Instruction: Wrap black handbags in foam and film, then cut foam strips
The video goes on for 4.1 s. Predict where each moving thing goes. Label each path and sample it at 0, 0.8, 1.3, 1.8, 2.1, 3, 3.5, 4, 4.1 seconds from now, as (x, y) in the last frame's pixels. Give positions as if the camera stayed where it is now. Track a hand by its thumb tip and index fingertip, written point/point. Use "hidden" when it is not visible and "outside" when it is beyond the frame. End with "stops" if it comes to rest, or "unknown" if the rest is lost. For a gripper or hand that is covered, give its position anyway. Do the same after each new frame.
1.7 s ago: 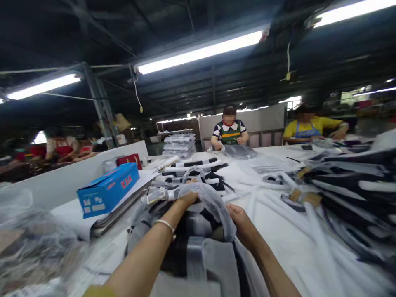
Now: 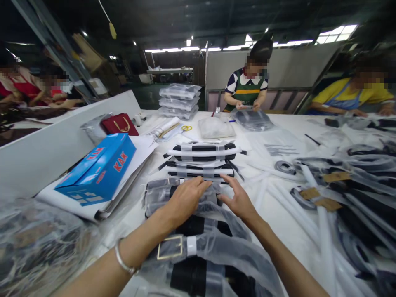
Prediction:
black handbag wrapped in foam and film: (186, 196) (194, 201) (191, 201) (192, 189) (196, 189) (197, 194) (193, 210) stops
black handbag wrapped in white foam: (204, 153) (204, 153) (204, 153) (204, 153) (204, 153) (205, 162) (207, 177) stops
left hand: (198, 191)/(211, 184) (201, 236)/(220, 217) (207, 228)/(226, 218) (209, 209)/(221, 191) (208, 163)/(212, 151) (207, 182)/(207, 181) (198, 215)/(205, 200) stops
right hand: (220, 195)/(221, 177) (223, 216)/(216, 198) (223, 218)/(216, 202) (221, 205)/(216, 189) (222, 203)/(216, 184) (228, 151)/(228, 155) (235, 185)/(243, 168) (238, 192)/(241, 177) (237, 193)/(241, 177)

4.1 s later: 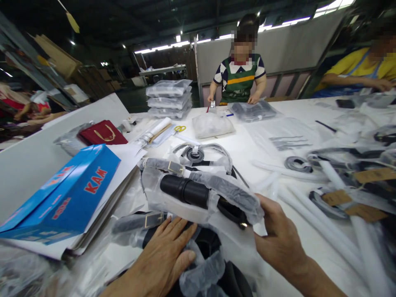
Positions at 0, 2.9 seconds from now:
left hand: (190, 255)/(200, 224) outside
right hand: (241, 221)/(244, 197) outside

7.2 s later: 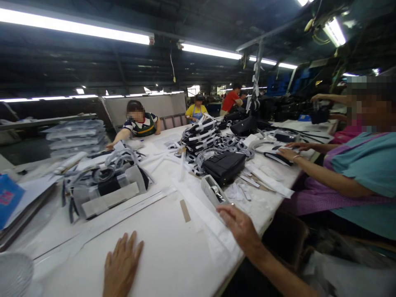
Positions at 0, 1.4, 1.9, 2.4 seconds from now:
black handbag wrapped in foam and film: (110, 190) (117, 184) (112, 189) (112, 189)
black handbag with gold clasp and wrapped handle: (224, 166) hidden (222, 159) (201, 173)
left hand: (128, 260)/(138, 244) (122, 184)/(103, 185) (107, 213)/(96, 209) (99, 294)/(116, 253)

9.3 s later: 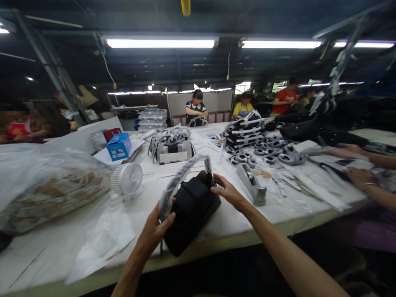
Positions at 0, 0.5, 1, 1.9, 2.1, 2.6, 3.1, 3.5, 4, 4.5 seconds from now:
black handbag with gold clasp and wrapped handle: (191, 211) (192, 205) (199, 207) (196, 207) (191, 213) (192, 214) (188, 212) (191, 211) (192, 212) (192, 214)
right hand: (212, 188)/(212, 175) (213, 216)/(212, 206) unknown

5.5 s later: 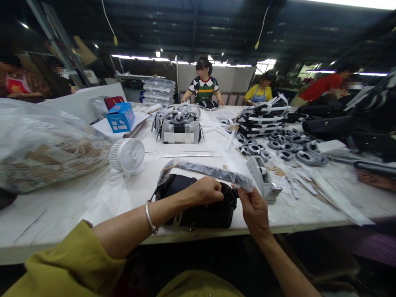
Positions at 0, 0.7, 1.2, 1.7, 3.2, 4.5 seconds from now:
black handbag with gold clasp and wrapped handle: (197, 203) (196, 205) (196, 205) (194, 205) (195, 205) (200, 192)
right hand: (239, 190)/(236, 186) (238, 193)/(235, 192) (237, 190)/(235, 189) (235, 190)/(233, 189) (230, 201)/(236, 180) (194, 202)/(194, 190)

